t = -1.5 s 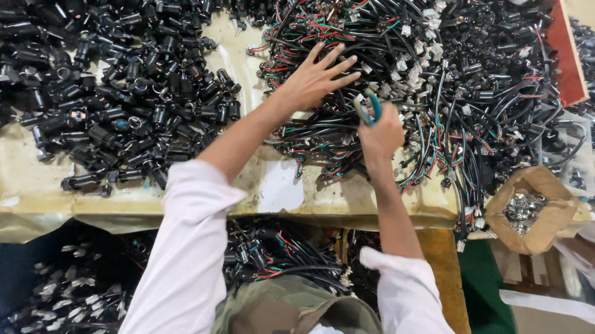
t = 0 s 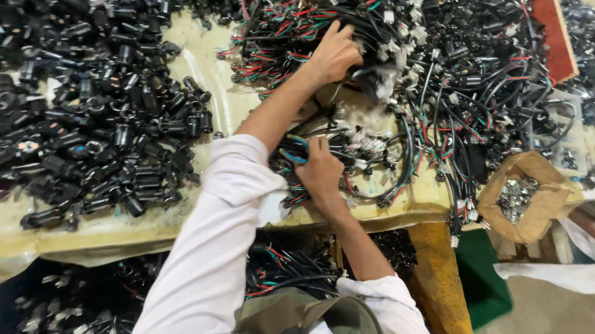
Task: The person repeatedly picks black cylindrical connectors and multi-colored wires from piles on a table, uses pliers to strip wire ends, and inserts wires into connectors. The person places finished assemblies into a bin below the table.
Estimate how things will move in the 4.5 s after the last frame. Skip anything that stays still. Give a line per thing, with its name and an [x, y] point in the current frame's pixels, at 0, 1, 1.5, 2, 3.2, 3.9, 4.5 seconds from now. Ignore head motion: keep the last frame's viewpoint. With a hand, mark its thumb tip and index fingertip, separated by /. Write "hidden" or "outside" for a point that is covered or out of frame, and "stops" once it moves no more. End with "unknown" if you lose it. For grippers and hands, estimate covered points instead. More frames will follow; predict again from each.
blue-handled pliers: [296, 151] [452, 115] [457, 102] [330, 122] [316, 157] [279, 161] [248, 185]
small bundle of black cables: [339, 148] [303, 143] [312, 122] [288, 140] [298, 142] stops
cluster of black cylindrical connectors: [112, 144] [112, 144] [112, 144] [112, 144] [113, 145] [90, 161] [90, 161]
black cylindrical connector: hidden hidden hidden hidden hidden [165, 118] [201, 173]
left hand: [343, 65]/[357, 63] [346, 176]/[344, 121] [364, 155]/[381, 111] [327, 173]/[344, 152] [138, 149]/[78, 141] [200, 144]/[183, 122] [214, 187]/[199, 165]
right hand: [298, 155]/[309, 140] [452, 120]/[467, 116] [458, 120]/[471, 110] [323, 128]/[331, 114] [306, 156]/[316, 143] [265, 169]/[261, 159] [257, 199]/[255, 181]

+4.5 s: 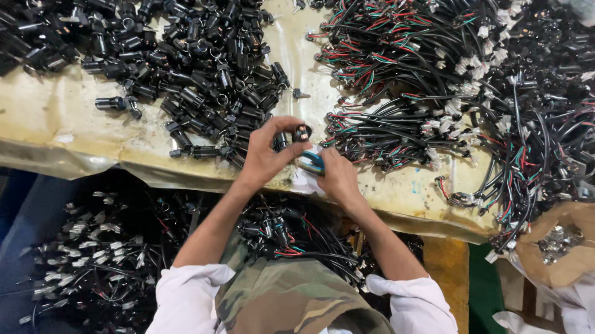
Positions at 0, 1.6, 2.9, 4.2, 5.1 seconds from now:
blue-handled pliers: [313, 162] [382, 175] [407, 157] [355, 207] [389, 152]
small bundle of black cables: [395, 132] [395, 132] [395, 132] [395, 132] [391, 113]
black cylindrical connector: [301, 134] [294, 267] hidden hidden hidden
black cable with colored wires: [339, 158] [330, 285] hidden hidden hidden
black cylindrical connector: hidden hidden [307, 176] [289, 149] [291, 239]
black cable with colored wires: hidden hidden [378, 162] [336, 165] [327, 249]
left hand: [308, 150]/[303, 126] [304, 277]/[317, 267] [314, 188]/[326, 172] [310, 152]/[312, 135] [297, 258]/[316, 240]
right hand: [317, 178]/[322, 160] [358, 170]/[366, 168] [376, 153]/[382, 151] [337, 208]/[356, 198] [395, 145]/[389, 137]

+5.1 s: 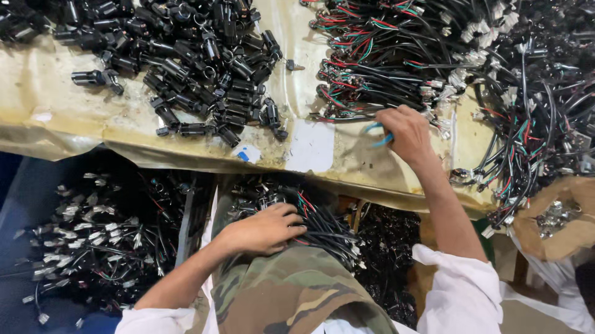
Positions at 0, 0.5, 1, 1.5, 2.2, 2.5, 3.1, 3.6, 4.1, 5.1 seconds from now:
blue-handled pliers: [381, 135] [323, 106] [350, 98] [322, 161] [341, 200] [399, 219] [344, 115] [383, 145] [305, 154] [397, 219]
black cylindrical connector: [272, 116] [272, 116] [264, 118] [292, 152] [307, 211] [319, 232] [285, 245] hidden hidden hidden
black cable with colored wires: hidden hidden [361, 120] [369, 147] [306, 159] [319, 170] [322, 255] hidden hidden hidden
black cylindrical connector: hidden hidden hidden hidden hidden hidden [226, 138] [222, 132] [296, 188] [312, 231]
black cable with colored wires: hidden hidden hidden hidden hidden hidden hidden [379, 125] [349, 133] [317, 173]
left hand: [290, 246]/[309, 228] [302, 215]/[311, 197] [282, 127]/[265, 127] [302, 161]/[288, 140] [315, 225]/[312, 212] [328, 241]/[326, 223] [284, 257]/[301, 243] [227, 146]/[233, 125] [302, 196]/[302, 178] [323, 236]/[320, 226]
right hand: [387, 127]/[381, 119] [323, 118]/[326, 97] [328, 97]/[328, 99] [326, 171]/[330, 156] [315, 206]/[321, 196] [417, 231]/[378, 229] [328, 132]/[338, 121] [346, 135]/[351, 133] [306, 163]/[310, 146] [384, 237]/[365, 221]

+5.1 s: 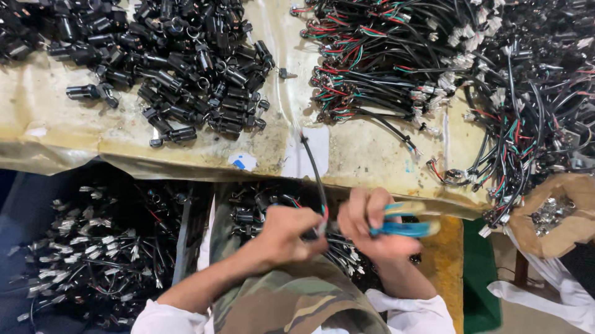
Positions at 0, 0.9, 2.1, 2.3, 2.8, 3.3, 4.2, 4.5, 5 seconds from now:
blue-handled pliers: [395, 220] [327, 118] [343, 198] [374, 213] [378, 192] [353, 144] [360, 171] [345, 216] [386, 218]
black cylindrical connector: hidden hidden [304, 208] [306, 213] [315, 226] hidden hidden hidden hidden
black cable with colored wires: hidden [361, 115] [301, 162] [312, 161] [318, 170] [305, 244] hidden hidden hidden
black cylindrical connector: hidden hidden hidden hidden hidden hidden [303, 184] [312, 217] [323, 244]
black cable with colored wires: hidden hidden hidden hidden hidden [368, 145] [363, 153] [313, 163] [326, 178]
left hand: [322, 237]/[318, 227] [253, 180]/[259, 159] [317, 226]/[318, 206] [320, 219]/[317, 207] [318, 246]/[318, 232] [267, 202]/[277, 178] [316, 197]/[316, 182] [323, 236]/[318, 222] [331, 252]/[326, 238]
right hand: [382, 238]/[363, 222] [315, 124]/[316, 120] [315, 203]/[320, 198] [359, 198]/[357, 208] [380, 202]/[363, 208] [331, 136]/[335, 131] [337, 177]/[346, 169] [336, 225]/[331, 212] [413, 238]/[372, 227]

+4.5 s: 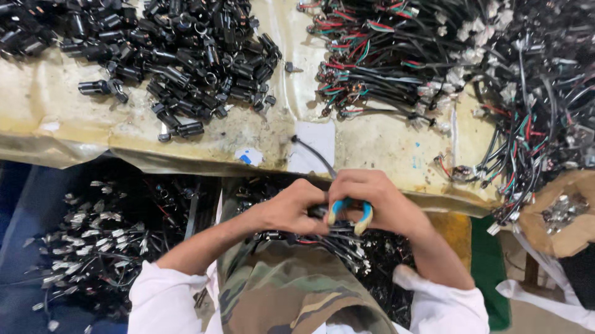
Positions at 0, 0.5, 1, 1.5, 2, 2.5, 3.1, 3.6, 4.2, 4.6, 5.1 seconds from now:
blue-handled pliers: [350, 211] [391, 213] [408, 143] [384, 132] [324, 152] [327, 146] [363, 239] [378, 228] [409, 157] [387, 99] [427, 109]
small bundle of black cables: [379, 93] [379, 93] [379, 93] [379, 93] [379, 93] [379, 93] [379, 93] [379, 93] [379, 93] [390, 103] [394, 128]
black cylindrical connector: [316, 212] [328, 239] [297, 244] hidden hidden hidden hidden hidden hidden hidden hidden
black cable with colored wires: [318, 158] [331, 173] [343, 261] hidden hidden hidden hidden hidden hidden hidden hidden
black cylindrical connector: hidden hidden hidden [269, 48] [294, 115] [289, 162] [326, 224] [327, 230] [318, 245] hidden hidden
black cable with colored wires: hidden hidden hidden [403, 120] [354, 109] [367, 114] [362, 162] [353, 171] [361, 209] [347, 253] hidden
left hand: [327, 231]/[322, 217] [335, 247]/[330, 233] [298, 260]/[319, 246] [263, 50]/[277, 39] [301, 125]/[294, 103] [282, 152]/[299, 165] [339, 235]/[340, 223] [337, 240]/[337, 228] [325, 263]/[331, 252] [302, 260]/[325, 237] [302, 263]/[319, 235]
right hand: [340, 220]/[335, 207] [418, 233]/[377, 222] [384, 137]/[384, 144] [383, 140]/[379, 121] [318, 155]/[328, 143] [323, 152]/[331, 145] [356, 237]/[363, 224] [359, 222]/[363, 223] [397, 144]/[383, 153] [389, 100]/[401, 94] [420, 107]/[430, 97]

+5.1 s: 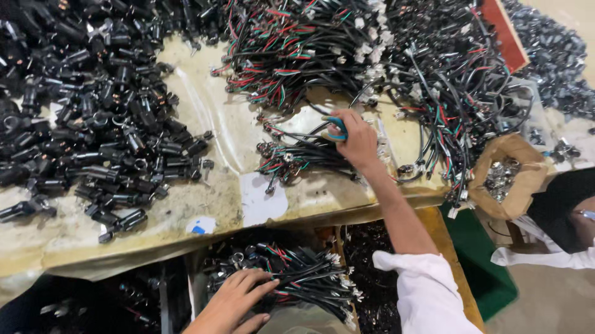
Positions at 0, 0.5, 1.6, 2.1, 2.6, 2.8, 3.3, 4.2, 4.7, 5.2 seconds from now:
blue-handled pliers: [337, 129] [466, 31] [305, 153] [308, 152] [308, 151] [308, 148] [326, 140] [276, 191] [286, 202] [312, 238]
small bundle of black cables: [316, 153] [318, 141] stops
cluster of black cylindrical connectors: [125, 148] [125, 148] [125, 148] [129, 137] [126, 140] [125, 141] [122, 158] stops
black cylindrical connector: hidden hidden hidden hidden hidden hidden hidden [235, 171] [261, 237] [270, 245]
black cable with colored wires: hidden hidden hidden hidden hidden hidden hidden [292, 148] [293, 154] [289, 234]
left hand: [268, 318]/[277, 281] [269, 313]/[274, 280] [55, 24]/outside [88, 84]/[86, 52] unknown
right hand: [330, 129]/[334, 118] [453, 16]/[456, 21] [303, 151]/[308, 145] [300, 147]/[308, 142] [301, 146]/[309, 142] [299, 144]/[309, 140] [319, 135]/[325, 130] [288, 204]/[279, 186] [283, 207]/[287, 196] [289, 235]/[296, 226]

